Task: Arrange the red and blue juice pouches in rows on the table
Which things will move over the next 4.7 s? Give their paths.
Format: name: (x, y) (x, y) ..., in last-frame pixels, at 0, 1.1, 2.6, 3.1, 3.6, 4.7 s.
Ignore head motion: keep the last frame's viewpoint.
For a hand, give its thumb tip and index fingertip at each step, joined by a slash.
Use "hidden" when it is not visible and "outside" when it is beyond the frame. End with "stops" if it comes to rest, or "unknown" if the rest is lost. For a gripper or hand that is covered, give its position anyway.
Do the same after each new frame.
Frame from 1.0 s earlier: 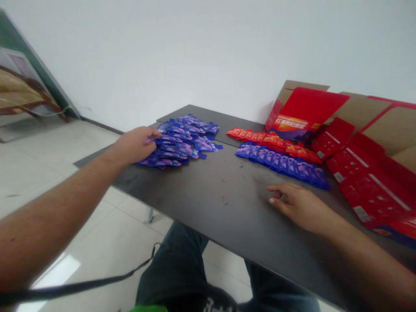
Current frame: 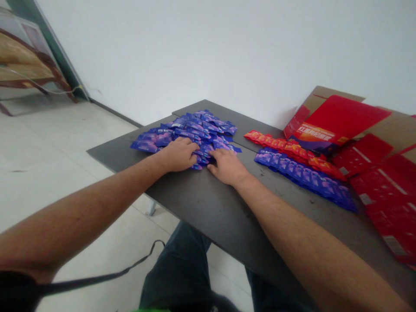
blue juice pouch: hidden (219, 154) (243, 155) (249, 155) (254, 154) (254, 152)
blue juice pouch: hidden (262, 193) (283, 203) stops
left hand: (196, 155)/(198, 150) (252, 192)/(249, 183) (239, 152)/(235, 152) unknown
right hand: (208, 165)/(209, 153) (261, 207)/(252, 181) (314, 225)/(305, 201) (312, 227)/(304, 202) (311, 228)/(302, 203) (309, 228)/(300, 204)

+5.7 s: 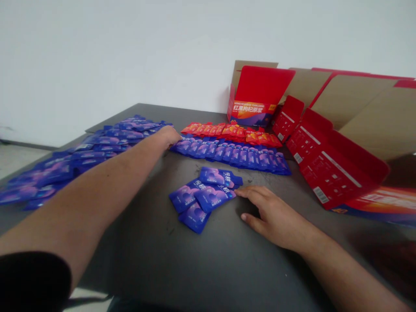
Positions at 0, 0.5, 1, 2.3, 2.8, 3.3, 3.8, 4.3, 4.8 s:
blue juice pouch: (168, 155) (179, 145) stops
blue juice pouch: (214, 197) (214, 197) (214, 197) (282, 158) (268, 157) (272, 160) (279, 165) hidden hidden
blue juice pouch: (218, 178) (218, 178) (221, 178) (220, 170) (217, 170) (221, 160) (228, 164) (286, 155) (280, 161)
right hand: (244, 214)/(232, 193) (244, 215)/(233, 193) (242, 208)/(233, 192) (284, 149)/(289, 147) (268, 153)/(270, 150) (246, 160)/(245, 157) (231, 160)/(235, 167) (289, 142)/(288, 147) (279, 151)/(283, 152)

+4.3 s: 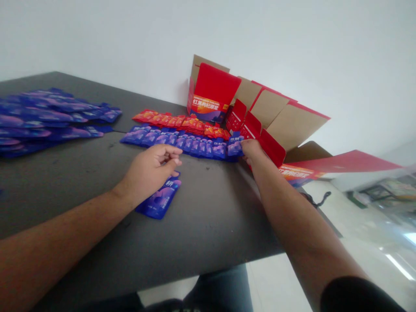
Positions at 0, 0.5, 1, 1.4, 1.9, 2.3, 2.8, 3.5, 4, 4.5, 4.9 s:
blue juice pouch: (235, 146) (231, 151) (228, 152) (228, 152) hidden hidden hidden hidden hidden hidden hidden
blue juice pouch: (160, 199) (160, 199) (160, 199) (163, 199) (209, 146) (210, 144) (205, 146) (205, 146) hidden hidden hidden
blue juice pouch: hidden hidden (145, 187) (149, 193) (151, 190) (152, 190) (156, 190) (171, 169) (191, 140) (194, 144) (194, 144)
left hand: (180, 159)/(180, 152) (179, 158)/(179, 152) (165, 172)/(154, 170) (169, 186)/(163, 167) (167, 185)/(163, 169) (166, 185)/(163, 170) (168, 189)/(160, 169) (174, 159)/(171, 150) (172, 159)/(166, 143) (173, 161)/(169, 146) (172, 163)/(169, 147)
right hand: (237, 136)/(236, 140) (231, 143)/(233, 145) (207, 169)/(203, 170) (175, 184)/(178, 170) (217, 141)/(214, 133) (214, 140)/(213, 136) (204, 159)/(201, 154) (180, 163)/(183, 167) (195, 137)/(197, 137) (207, 139)/(207, 136) (206, 156)/(204, 149)

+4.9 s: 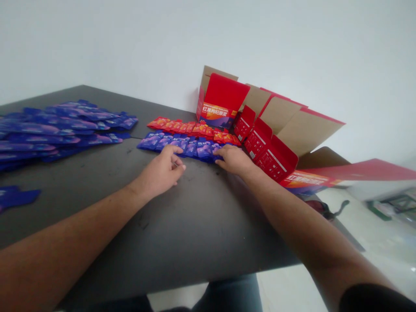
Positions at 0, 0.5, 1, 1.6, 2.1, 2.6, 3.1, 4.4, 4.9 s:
left hand: (185, 168)/(182, 153) (185, 169)/(182, 153) (185, 168)/(181, 152) (185, 169)/(182, 153) (185, 169)/(182, 154) (185, 169)/(182, 154) (185, 170)/(182, 155) outside outside
right hand: (216, 162)/(214, 154) (214, 157)/(217, 151) (201, 158)/(198, 152) (226, 166)/(228, 151) (231, 164)/(229, 153) (233, 164)/(232, 152) (229, 162)/(227, 152) (218, 200)/(213, 194) (33, 222)/(18, 191)

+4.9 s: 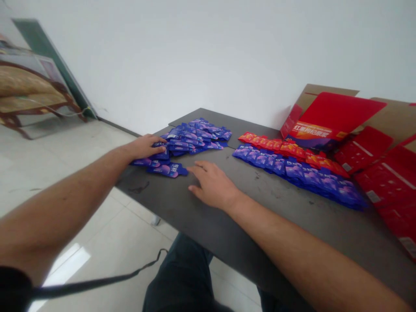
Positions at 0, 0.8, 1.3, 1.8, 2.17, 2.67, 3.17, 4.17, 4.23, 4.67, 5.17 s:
blue juice pouch: hidden (189, 172) (254, 187) (289, 194) (278, 192) (278, 188) (278, 178) (278, 162) (279, 162) (295, 167) hidden
blue juice pouch: hidden hidden hidden (357, 237) (349, 234) (347, 233) (368, 241) (389, 247) (389, 247) outside (359, 175)
blue juice pouch: hidden hidden hidden (287, 219) (274, 218) stops
blue juice pouch: hidden (189, 190) (260, 215) (296, 215) (297, 219) stops
blue juice pouch: hidden (175, 207) (252, 232) (312, 253) stops
left hand: (165, 149)/(165, 142) (187, 179)/(182, 169) (248, 200)/(236, 186) (287, 225)/(280, 197) (274, 204)/(269, 185) (282, 200)/(268, 176) unknown
right hand: (190, 187)/(188, 168) (192, 208)/(193, 189) (264, 233)/(253, 204) (328, 227)/(307, 204) (311, 238)/(310, 207) (321, 237)/(318, 217) (328, 223)/(320, 213) (331, 221)/(332, 226) (331, 222)/(332, 227) (346, 209)/(346, 217) (344, 209)/(340, 206)

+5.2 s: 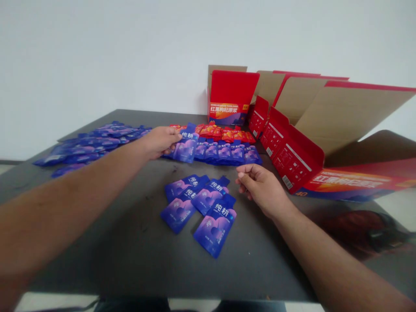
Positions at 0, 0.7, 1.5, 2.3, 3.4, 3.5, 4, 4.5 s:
blue juice pouch: (185, 146) (177, 148) (177, 154) (177, 154) hidden hidden hidden hidden
blue juice pouch: (180, 187) (180, 187) (180, 187) (183, 187) (172, 146) (171, 142) (175, 145) (171, 148)
left hand: (187, 139)/(179, 142) (187, 143)/(182, 142) (188, 155)/(186, 150) (186, 181)/(185, 172) unknown
right hand: (235, 174)/(237, 171) (234, 180)/(231, 175) (234, 179)/(232, 174) (227, 193)/(223, 182) (200, 229)/(194, 198) (202, 226)/(196, 195) (204, 224)/(197, 193) (207, 216)/(201, 188)

